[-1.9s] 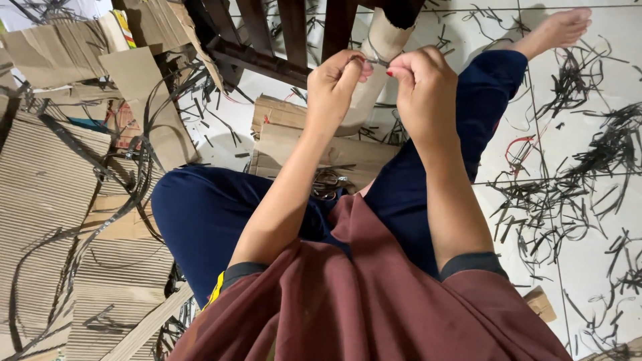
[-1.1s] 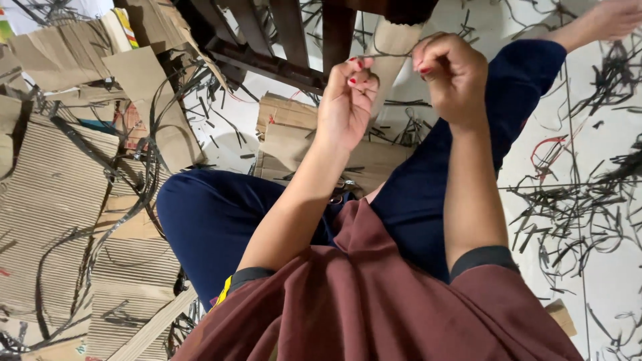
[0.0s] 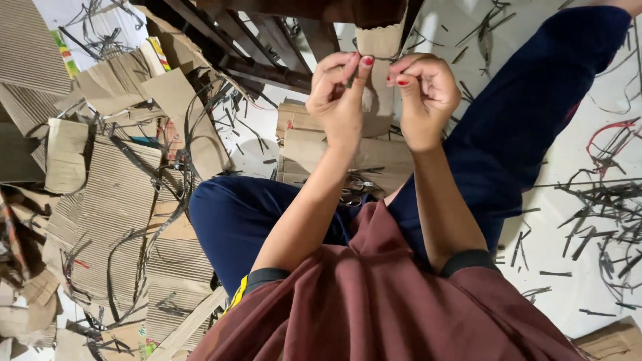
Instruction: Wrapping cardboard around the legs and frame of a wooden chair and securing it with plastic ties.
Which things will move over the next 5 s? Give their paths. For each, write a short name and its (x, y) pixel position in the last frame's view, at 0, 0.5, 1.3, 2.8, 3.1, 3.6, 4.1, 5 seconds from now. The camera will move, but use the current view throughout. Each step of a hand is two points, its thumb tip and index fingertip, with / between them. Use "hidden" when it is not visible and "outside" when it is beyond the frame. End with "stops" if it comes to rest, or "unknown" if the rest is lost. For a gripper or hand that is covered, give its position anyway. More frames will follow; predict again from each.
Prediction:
scissors with black and orange handles: (355, 188) (355, 188) (355, 188) (355, 188) (355, 188) (355, 188) (354, 172) (336, 151)
thin black plastic tie: (382, 59) (399, 66) (401, 71) (381, 65) (386, 62) hidden hidden hidden
left hand: (366, 67)/(359, 65) (386, 64)/(387, 77) (388, 69)/(393, 44) (374, 83)/(374, 86) (355, 67)/(350, 73) (312, 128)/(310, 129) (332, 175)/(332, 167) (338, 153)/(324, 135)
right hand: (398, 74)/(407, 74) (424, 69)/(429, 71) (389, 73)/(402, 78) (389, 79)/(396, 70) (417, 61)/(437, 80) (364, 126)/(364, 121) (371, 182)/(373, 173) (355, 178)/(345, 182)

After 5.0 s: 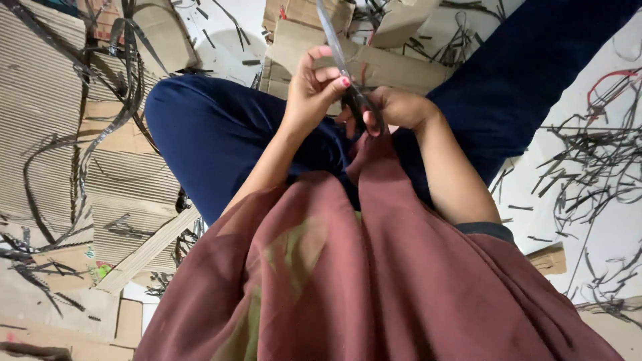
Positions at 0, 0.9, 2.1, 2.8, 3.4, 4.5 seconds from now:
scissors with black and orange handles: (348, 80) (408, 52) (470, 46) (494, 86) (511, 56) (385, 78)
left hand: (345, 81)/(330, 53) (387, 48)/(366, 23) outside outside outside (312, 95)/(314, 87)
right hand: (365, 118)/(345, 118) (378, 104)/(365, 81) (448, 103)/(439, 96) (502, 137)/(428, 114) (483, 115)/(426, 91) (394, 101)/(414, 97)

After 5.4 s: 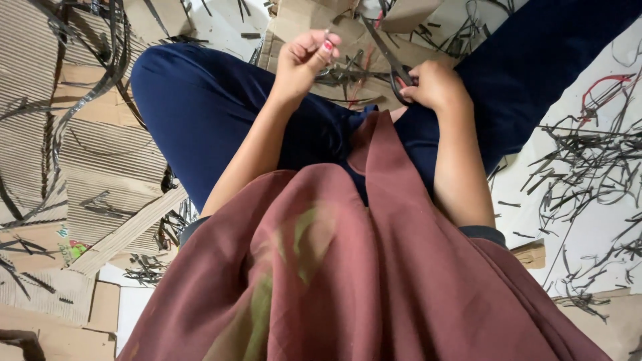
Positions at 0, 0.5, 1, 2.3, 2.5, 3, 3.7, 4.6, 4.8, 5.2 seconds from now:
scissors with black and orange handles: (391, 62) (375, 65) stops
thin black plastic tie: hidden hidden hidden hidden (358, 66) (360, 71) (461, 13) outside outside outside
left hand: (331, 47)/(339, 40) (357, 71)/(351, 24) (361, 75)/(367, 53) (304, 38)/(313, 40) (343, 66)/(346, 49) (360, 61)/(364, 52) (398, 19)/outside (442, 34)/outside (444, 20)/outside (431, 17)/outside
right hand: (406, 93)/(413, 87) (352, 49)/(351, 51) (372, 76)/(362, 78) (360, 87)/(363, 83) (370, 74)/(369, 69) (397, 94)/(387, 91) (478, 17)/(475, 12) outside outside outside

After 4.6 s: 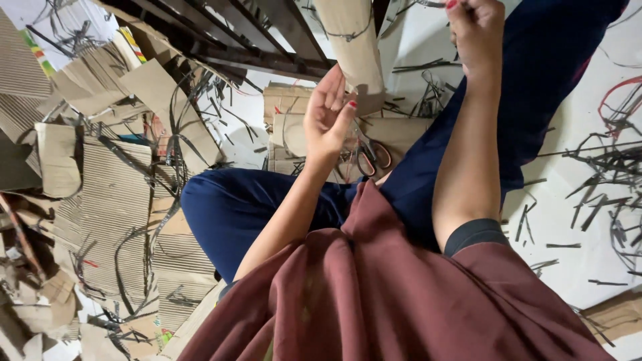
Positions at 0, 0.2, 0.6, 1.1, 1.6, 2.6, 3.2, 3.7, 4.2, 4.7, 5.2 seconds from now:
thin black plastic tie: (433, 4) (437, 3) outside (467, 50) (443, 44) (405, 46) (333, 67) (355, 90) (380, 74) (370, 79) (368, 87)
left hand: (354, 111)/(338, 71) (346, 104)/(335, 74) (340, 105)/(330, 82) (343, 110)/(336, 88) (338, 106)/(328, 83) (338, 98)/(323, 71) (306, 94)/(309, 90) (343, 118)/(341, 119) (364, 88)/(376, 67) (365, 85)/(362, 69) (363, 92)/(358, 66)
right hand: (452, 4)/(447, 10) outside/(460, 8) outside outside outside (395, 12)/(388, 17) (386, 24)/(390, 29) (394, 56)/(391, 45) (397, 86)/(389, 72) (376, 83)/(371, 81) (376, 81)/(375, 80)

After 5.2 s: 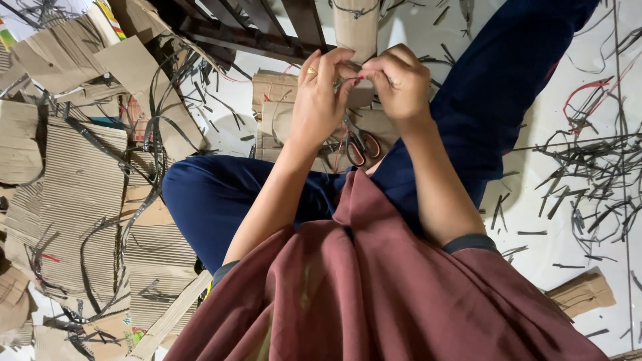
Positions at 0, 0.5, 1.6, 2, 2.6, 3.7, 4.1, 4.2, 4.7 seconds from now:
thin black plastic tie: (357, 76) (352, 80) (363, 57) (369, 58) (376, 55) (360, 54) (362, 54) (362, 53) (360, 58)
left hand: (352, 81)/(349, 53) (352, 93)/(347, 80) (350, 82)/(351, 77) (358, 69)/(360, 66) (363, 69)/(365, 62) (359, 69)/(350, 52) (359, 70)/(334, 42) (360, 68)/(334, 43) (357, 70)/(342, 50)
right hand: (365, 70)/(365, 69) (367, 81)/(364, 82) (389, 47)/(382, 41) (389, 53)/(390, 48) (399, 39)/(399, 38) (369, 56)/(369, 52) (375, 58)/(368, 54) (375, 63)/(367, 58) (382, 70)/(369, 65)

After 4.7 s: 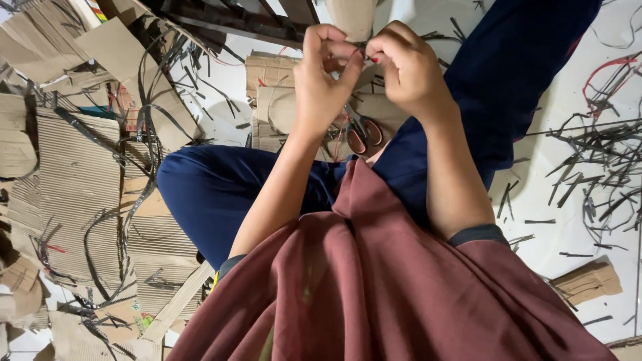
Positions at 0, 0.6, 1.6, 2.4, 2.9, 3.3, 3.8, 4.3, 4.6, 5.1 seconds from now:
scissors with black and orange handles: (354, 117) (354, 117) (360, 106) (426, 97) (401, 87) (403, 97) (388, 109) (397, 101) stops
left hand: (358, 59)/(341, 37) (340, 55)/(326, 53) (364, 76)/(369, 74) (353, 64)/(362, 60) (350, 70)/(363, 66) (352, 76)/(362, 74) (309, 151)/(314, 141) (343, 175)/(348, 171) (346, 177)/(352, 172) (346, 178)/(356, 170)
right hand: (385, 59)/(371, 54) (394, 34)/(394, 32) (371, 117)/(380, 107) (449, 120)/(430, 107) (424, 117)/(416, 111) (422, 121)/(426, 122) (396, 118)/(397, 118) (374, 120)/(372, 107) (366, 113)/(368, 114) (350, 123)/(356, 123)

